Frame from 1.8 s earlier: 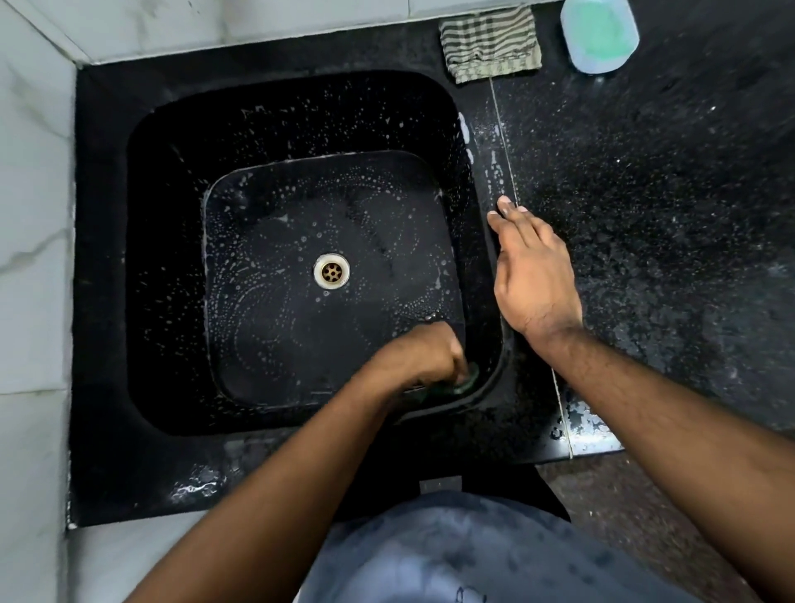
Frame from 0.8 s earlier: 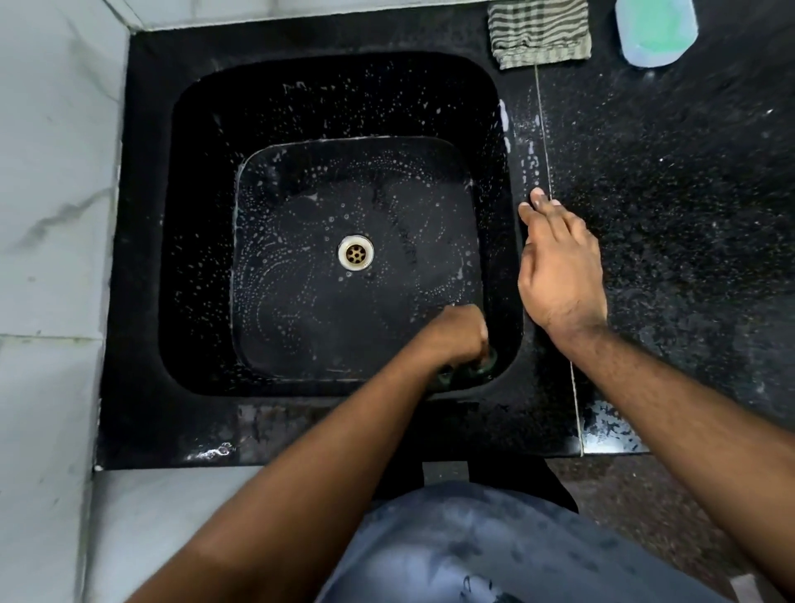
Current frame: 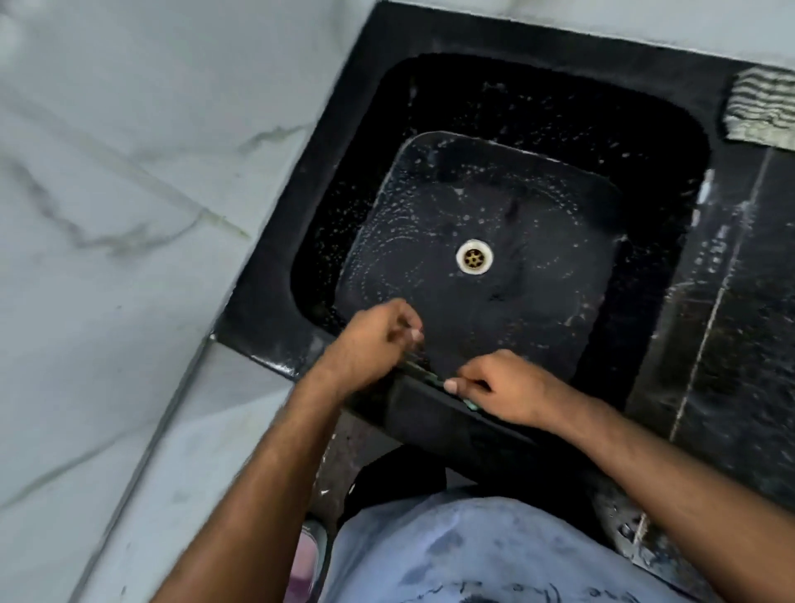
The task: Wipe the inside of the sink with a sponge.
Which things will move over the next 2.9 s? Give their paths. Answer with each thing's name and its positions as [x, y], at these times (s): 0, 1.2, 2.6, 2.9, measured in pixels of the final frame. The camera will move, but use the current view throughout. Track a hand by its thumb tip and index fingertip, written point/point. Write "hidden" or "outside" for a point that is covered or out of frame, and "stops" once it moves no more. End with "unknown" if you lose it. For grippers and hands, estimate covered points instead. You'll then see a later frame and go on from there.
green scouring sponge: [457, 395] [445, 379] hidden [297, 273]
left hand: [414, 336]/[415, 333] [349, 293]/[351, 290] [273, 297]/[262, 269] [283, 300]/[275, 251]
right hand: [447, 379]/[479, 395] [422, 358]/[422, 368] [323, 298]/[323, 295] [307, 267]/[293, 268]

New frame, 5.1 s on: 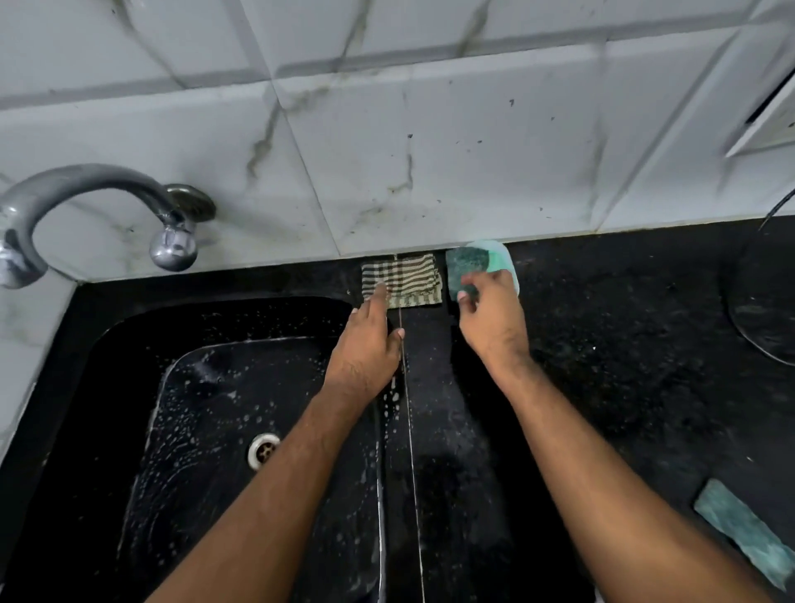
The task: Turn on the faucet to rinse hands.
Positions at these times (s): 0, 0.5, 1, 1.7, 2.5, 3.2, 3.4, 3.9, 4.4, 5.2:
chrome faucet knob: [174, 249] [174, 249] [174, 249] [174, 254] [154, 262] stops
left hand: [398, 328]/[377, 282] [324, 365]/[299, 320] [126, 356]/[143, 342] [112, 323]/[155, 307] [158, 375]/[200, 355] [157, 359]/[191, 356] [173, 365]/[206, 364] [157, 346]/[206, 344] [148, 339]/[176, 347] [90, 360]/[112, 348]
right hand: [465, 291]/[465, 279] [357, 329]/[348, 322] [165, 307]/[169, 310] [176, 239]/[175, 253] [181, 315]/[170, 336] [161, 363]/[149, 383] [175, 368]/[172, 390] [197, 354]/[174, 359] [185, 347]/[158, 351] [135, 350]/[102, 356]

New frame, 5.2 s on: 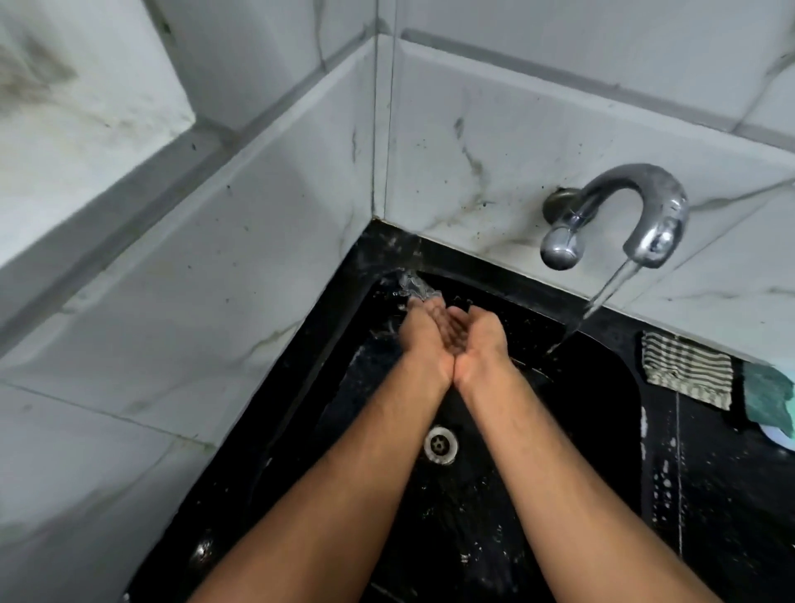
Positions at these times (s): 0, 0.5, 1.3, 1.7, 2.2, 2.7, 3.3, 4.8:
left hand: [418, 298]/[451, 299] [509, 341]/[539, 353] [462, 330]/[495, 335] [480, 343]/[519, 351] [559, 291]/[597, 301] [474, 339]/[511, 341] [509, 332]/[541, 342] [532, 347]/[556, 359]
right hand: [462, 310]/[447, 304] [539, 369]/[537, 365] [542, 346]/[520, 343] [534, 368]/[520, 358] [620, 321]/[609, 309] [534, 363]/[518, 352] [539, 347]/[528, 340] [563, 375]/[563, 368]

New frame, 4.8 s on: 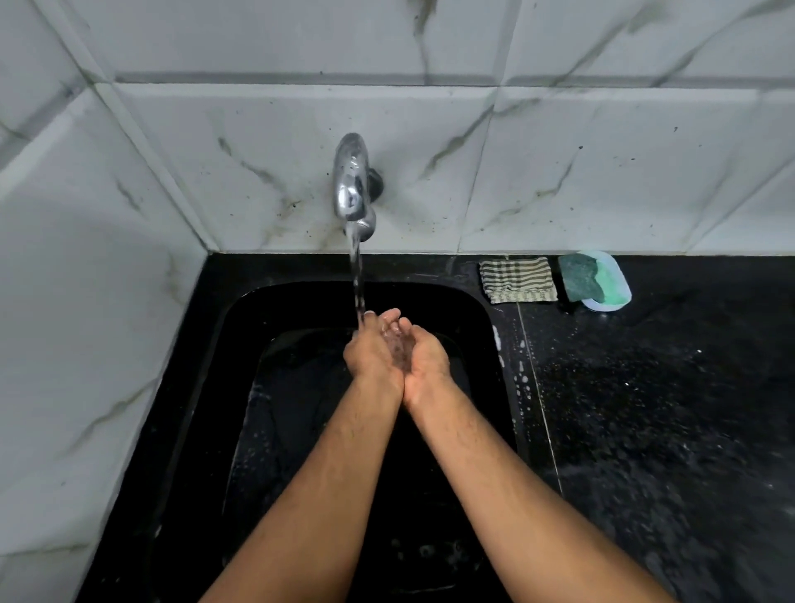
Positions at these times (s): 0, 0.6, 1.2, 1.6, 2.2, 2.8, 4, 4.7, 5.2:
left hand: [379, 313]/[401, 315] [390, 335]/[424, 326] [332, 317]/[359, 314] [409, 341]/[438, 343] [420, 394]/[449, 380] [333, 339]/[371, 319] [175, 452]/[197, 408] [308, 347]/[343, 326] [302, 348]/[326, 334]
right hand: [408, 326]/[398, 322] [448, 333]/[433, 333] [375, 322]/[359, 319] [447, 356]/[439, 355] [471, 393]/[465, 390] [407, 324]/[380, 328] [235, 388]/[218, 410] [361, 330]/[348, 333] [352, 322]/[338, 327]

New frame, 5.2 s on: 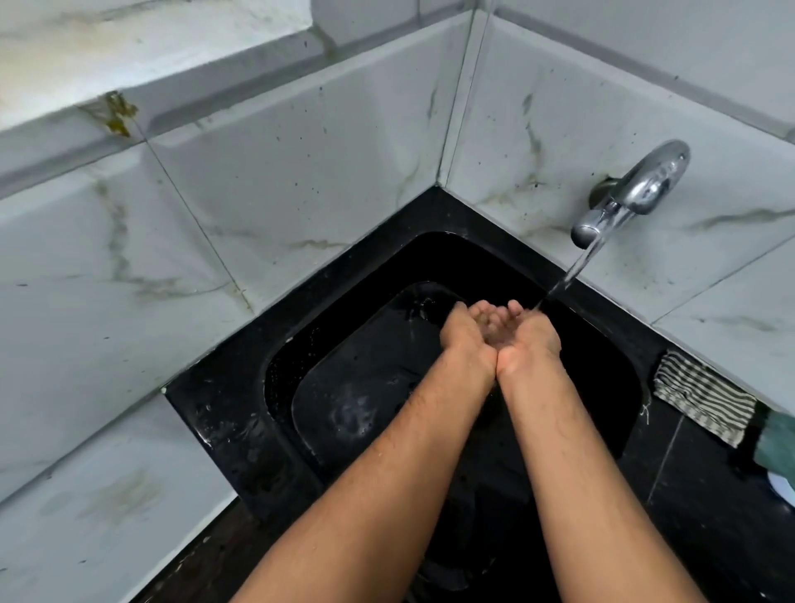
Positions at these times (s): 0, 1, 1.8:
left hand: [463, 298]/[493, 300] [502, 295]/[532, 306] [258, 331]/[295, 333]
right hand: [517, 308]/[506, 302] [551, 317]/[545, 313] [322, 324]/[299, 341]

